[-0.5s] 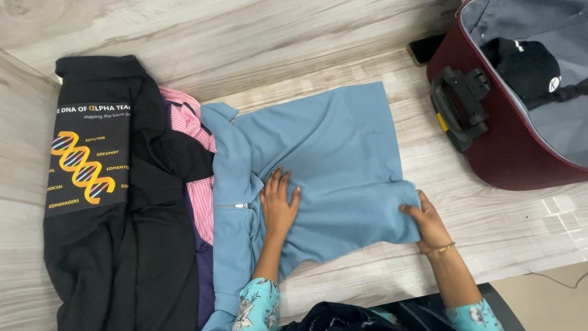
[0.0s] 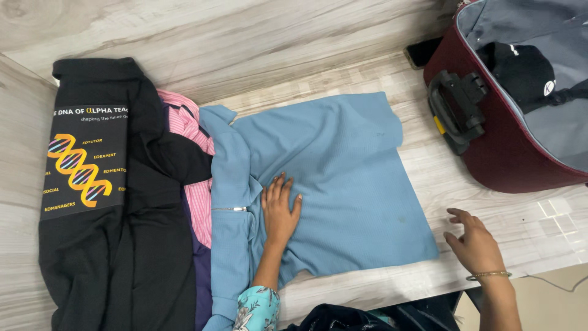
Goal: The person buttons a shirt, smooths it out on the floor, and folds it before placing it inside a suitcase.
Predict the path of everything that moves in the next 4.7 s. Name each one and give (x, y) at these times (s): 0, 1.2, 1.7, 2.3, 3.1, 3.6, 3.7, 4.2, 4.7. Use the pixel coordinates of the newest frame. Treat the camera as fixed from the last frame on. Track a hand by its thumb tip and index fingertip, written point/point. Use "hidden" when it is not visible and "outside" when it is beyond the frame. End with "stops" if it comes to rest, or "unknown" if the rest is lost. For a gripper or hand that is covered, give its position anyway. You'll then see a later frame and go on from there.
blue zip-collar shirt: (317, 188) (338, 207) (338, 200) (379, 178) (364, 179) (355, 178) (357, 178) (349, 174) (335, 170)
left hand: (299, 194)/(290, 178) (335, 221)/(326, 198) (339, 217)/(330, 195) (354, 198)/(351, 179) (291, 174)/(284, 160) (218, 140)/(214, 123) (234, 145)/(229, 121) (297, 162)/(284, 140) (269, 178)/(254, 156)
right hand: (444, 233)/(448, 208) (375, 161)/(392, 135) (362, 142)/(372, 119) (395, 147)/(403, 124) (394, 147)/(401, 125) (394, 146)/(402, 125) (393, 147)/(401, 125) (391, 138)/(398, 118) (340, 195)/(346, 165)

